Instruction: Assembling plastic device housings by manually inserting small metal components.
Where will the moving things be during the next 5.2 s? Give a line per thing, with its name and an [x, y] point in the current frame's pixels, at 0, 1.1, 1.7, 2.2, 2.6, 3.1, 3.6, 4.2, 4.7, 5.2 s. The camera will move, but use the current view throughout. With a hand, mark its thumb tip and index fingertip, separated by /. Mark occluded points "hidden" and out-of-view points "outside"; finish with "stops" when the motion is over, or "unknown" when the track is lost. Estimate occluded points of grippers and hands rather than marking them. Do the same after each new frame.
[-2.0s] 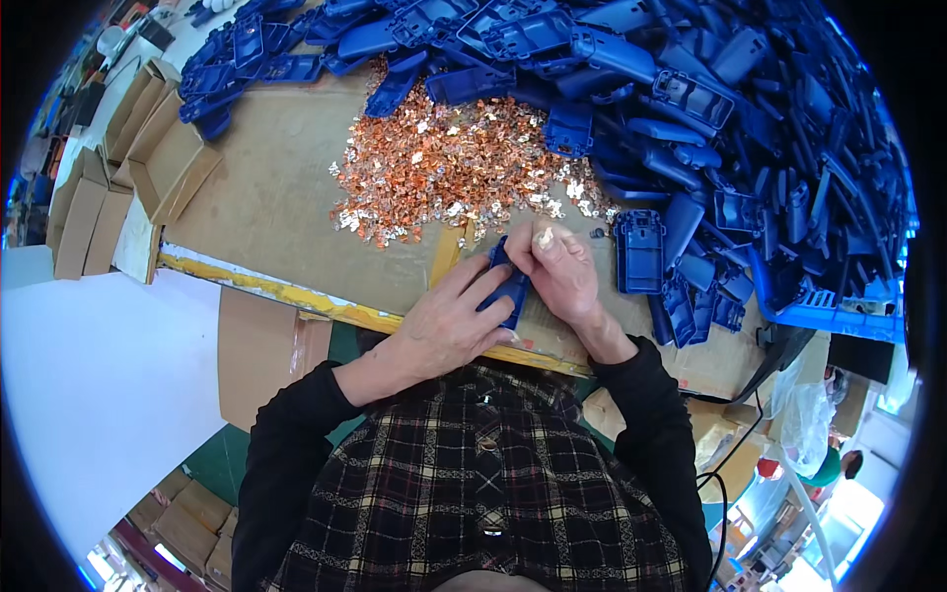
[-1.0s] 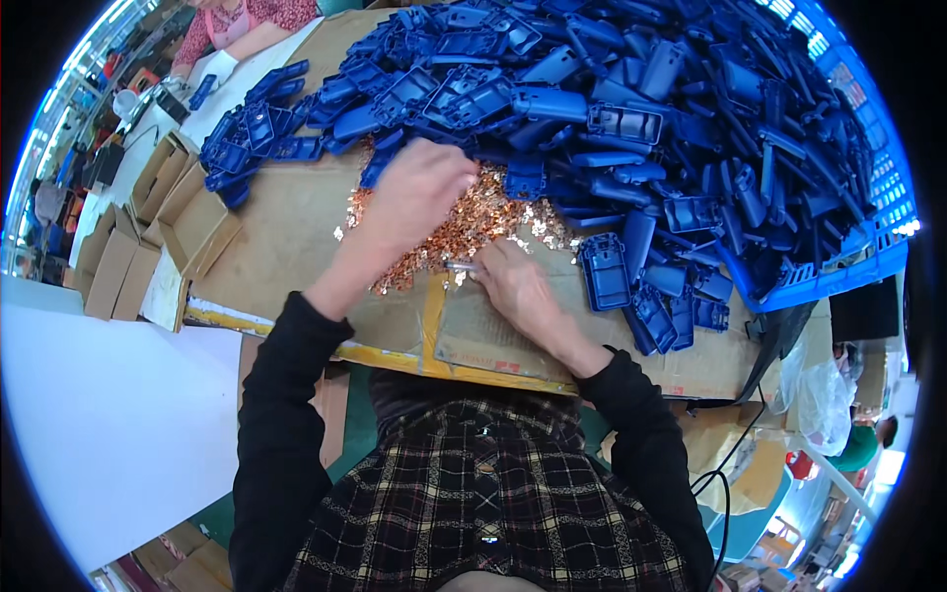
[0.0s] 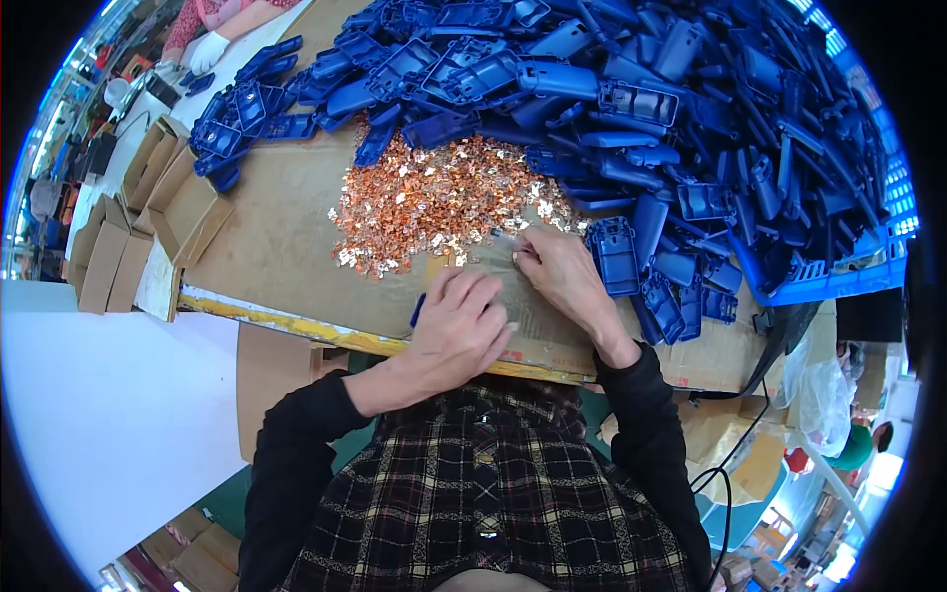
blue plastic housing: [425, 309] [505, 305] [505, 302] [507, 302] [507, 301] [506, 310] [261, 163] [223, 140] stops
blue plastic housing: [479, 80] [479, 80] [479, 80] [479, 80] [479, 80] [479, 80] [479, 80] [484, 74] [451, 171] [498, 303]
thin metal pressing tool: [507, 238] [499, 269] hidden hidden hidden [555, 263] [461, 265] [485, 265] [511, 244] [520, 237]
left hand: [504, 333]/[495, 323] [502, 350]/[490, 329] [505, 351]/[496, 322] [508, 353]/[502, 321] [508, 352]/[502, 319] [508, 350]/[500, 320] [279, 191]/[262, 170] [476, 114]/[484, 90] [415, 210]/[425, 195] [463, 312]/[483, 293]
right hand: [523, 254]/[528, 248] [520, 274]/[522, 267] [507, 261]/[518, 257] [531, 250]/[514, 275] [534, 240]/[529, 276] [501, 266]/[498, 293] [476, 259]/[481, 251] [518, 264]/[506, 255] [534, 253]/[525, 245] [532, 249]/[541, 242]

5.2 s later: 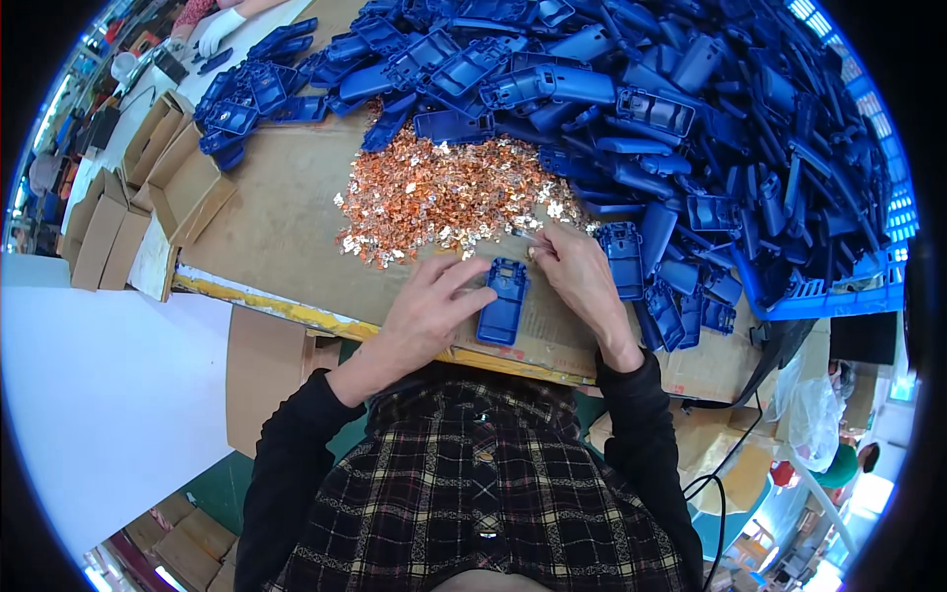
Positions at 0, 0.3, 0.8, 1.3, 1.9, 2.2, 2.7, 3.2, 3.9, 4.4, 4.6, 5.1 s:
blue plastic housing: [503, 300] [502, 301] [501, 302] [501, 303] [503, 300] [505, 303] [506, 301] [505, 310] [276, 82] stops
blue plastic housing: [468, 68] [468, 68] [468, 68] [468, 68] [468, 68] [468, 68] [468, 68] [468, 68] [468, 68] [411, 72] [488, 254] [503, 301]
thin metal pressing tool: [527, 235] [529, 236] [496, 275] [502, 258] [547, 253] [574, 250] [560, 265] [547, 279] [489, 234] [510, 232] [538, 215] [497, 277]
left hand: [466, 307]/[488, 289] [491, 350]/[499, 317] [495, 346]/[494, 320] [494, 345]/[495, 320] [499, 346]/[500, 318] [501, 351]/[500, 320] [500, 348]/[503, 317] [500, 346]/[500, 314] [405, 126]/[411, 104] [385, 100]/[379, 83] [447, 278]/[468, 258] [496, 345]/[498, 312]
right hand: [538, 249]/[547, 242] [538, 247]/[547, 245] [511, 272]/[513, 266] [517, 274]/[515, 261] [543, 238]/[534, 263] [520, 254]/[517, 285] [544, 240]/[534, 273] [497, 272]/[500, 298] [508, 243]/[513, 238] [521, 245]/[526, 240] [535, 235]/[538, 231] [513, 273]/[519, 267]

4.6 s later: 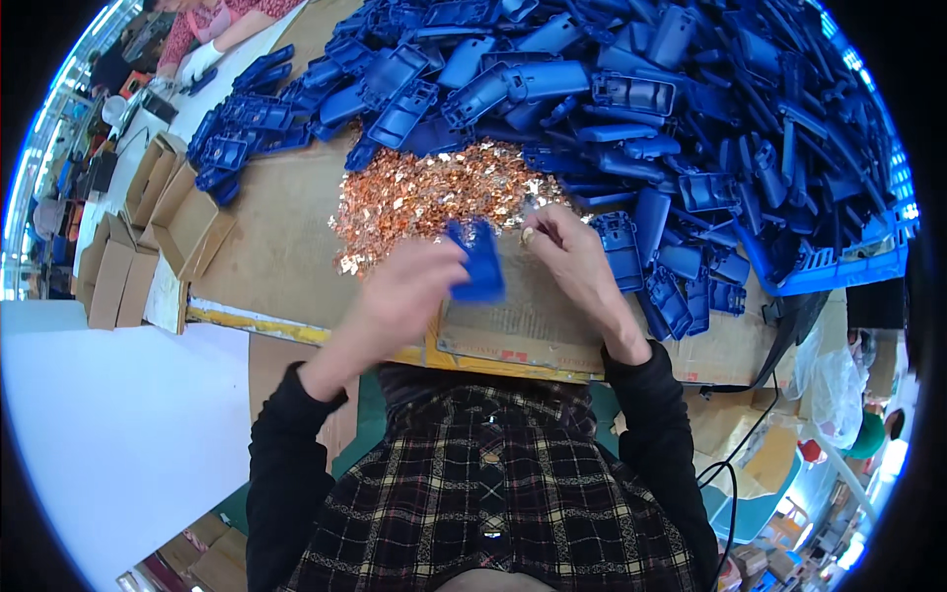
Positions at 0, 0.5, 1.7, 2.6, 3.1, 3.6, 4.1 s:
blue plastic housing: [475, 262] [500, 305] [504, 305] [507, 314] [415, 258] [230, 151] [230, 151]
blue plastic housing: [402, 115] [402, 115] [402, 115] [402, 115] [402, 115] [405, 129] [491, 278]
thin metal pressing tool: [527, 216] [492, 282] [566, 246] [549, 267] [526, 227] [509, 233] [523, 217]
left hand: [440, 289]/[456, 268] [498, 349]/[496, 317] [506, 356]/[504, 317] [506, 354]/[503, 313] [422, 310]/[408, 277] [400, 138]/[388, 117] [473, 285]/[479, 270]
right hand: [526, 236]/[530, 232] [507, 276]/[513, 270] [513, 261]/[512, 286] [493, 273]/[504, 300] [527, 235]/[538, 232] stops

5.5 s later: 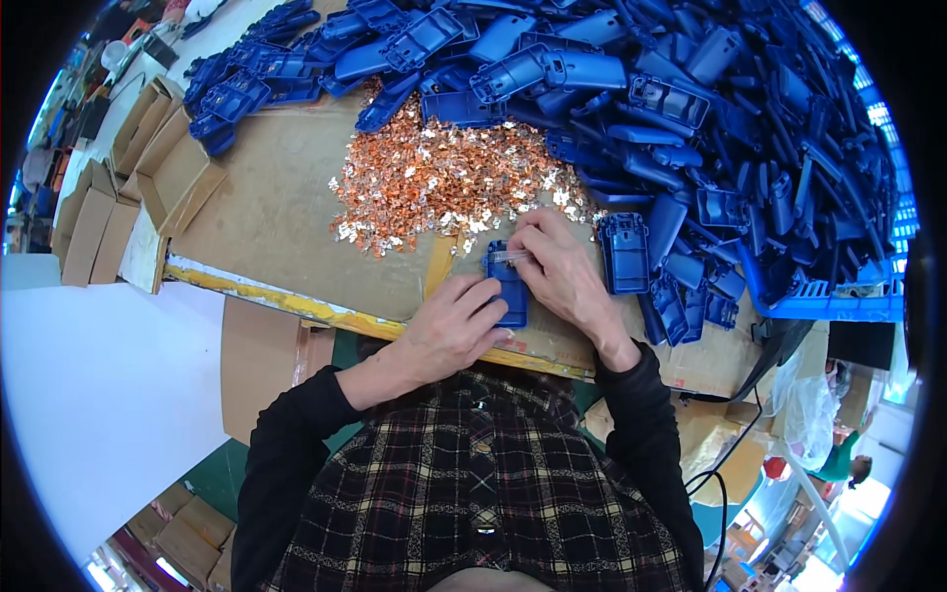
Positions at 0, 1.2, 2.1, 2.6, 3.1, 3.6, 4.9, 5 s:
blue plastic housing: [507, 284] [506, 282] [508, 279] [506, 284] [506, 283] hidden [236, 90] [236, 90]
blue plastic housing: [626, 253] [626, 253] [626, 253] [626, 253] [626, 253] [626, 253] [507, 297] [511, 292]
thin metal pressing tool: [511, 256] [501, 230] [540, 276] [524, 251] [510, 230] [496, 211] [528, 212] [509, 230]
left hand: [498, 335]/[502, 309] [502, 334]/[499, 302] [506, 335]/[506, 300] [505, 336]/[500, 302] [503, 335]/[497, 303] [332, 126]/[329, 101] [471, 309]/[495, 295] [478, 311]/[500, 289]
right hand: [518, 253]/[519, 246] [517, 254]/[520, 243] [501, 261]/[507, 281] [535, 228]/[525, 263] [543, 222]/[529, 253] [520, 217]/[522, 215] [537, 232]/[540, 229] [525, 245]/[528, 239]

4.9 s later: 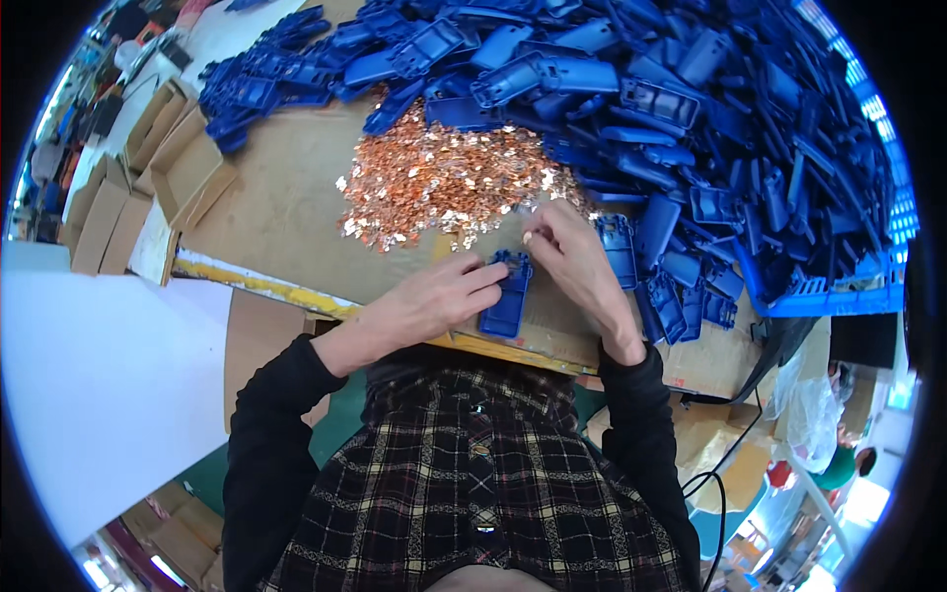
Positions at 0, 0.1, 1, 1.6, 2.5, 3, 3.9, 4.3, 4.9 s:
blue plastic housing: [505, 295] [509, 290] [507, 284] [509, 287] [508, 287] [486, 300] hidden hidden hidden
blue plastic housing: [506, 83] [506, 83] [506, 83] [506, 83] [506, 83] [506, 83] [497, 88] [510, 280] [504, 282]
thin metal pressing tool: [525, 213] [507, 231] [514, 218] hidden hidden [512, 211] [508, 237] [526, 208] [497, 249]
left hand: [470, 307]/[494, 293] [477, 309]/[498, 288] [501, 334]/[505, 302] [503, 338]/[507, 302] [504, 337]/[499, 306] [471, 339]/[473, 308] [473, 115]/[475, 102] [470, 277]/[494, 265] [499, 335]/[497, 299]
right hand: [534, 233]/[537, 230] [522, 245]/[525, 240] [516, 252]/[524, 236] [539, 229]/[533, 261] [522, 240]/[518, 270] [507, 217]/[508, 229] [537, 240]/[540, 238] [541, 230]/[545, 227] [513, 253]/[516, 244]

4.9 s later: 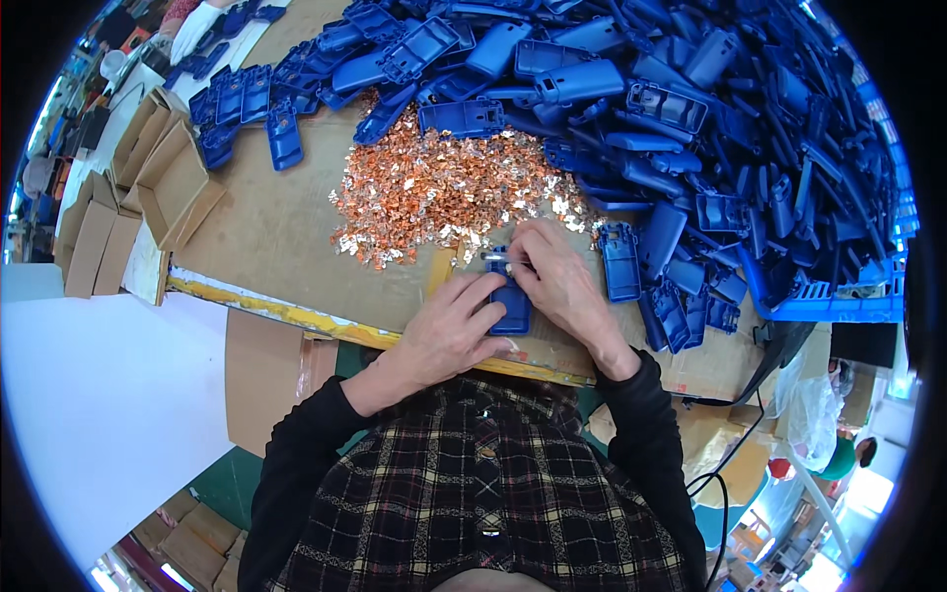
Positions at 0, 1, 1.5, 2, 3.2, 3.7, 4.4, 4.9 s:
blue plastic housing: [460, 117] [460, 117] [460, 117] [460, 117] [473, 118] [458, 235] [509, 287] [511, 289]
thin metal pressing tool: [499, 258] [579, 240] [571, 251] [563, 262] [509, 235] [517, 230] [513, 240] [504, 242]
left hand: [502, 345]/[500, 310] [506, 344]/[506, 312] [506, 343]/[505, 311] [507, 342]/[506, 308] [436, 106]/[431, 101] [431, 231]/[429, 222] [497, 333]/[506, 290] [503, 337]/[505, 302]
right hand: [516, 261]/[519, 252] [530, 246]/[523, 276] [542, 235]/[532, 268] [513, 255]/[512, 282] [526, 244]/[527, 238] [548, 243]/[539, 236] [530, 248]/[534, 241] [522, 258]/[526, 247]

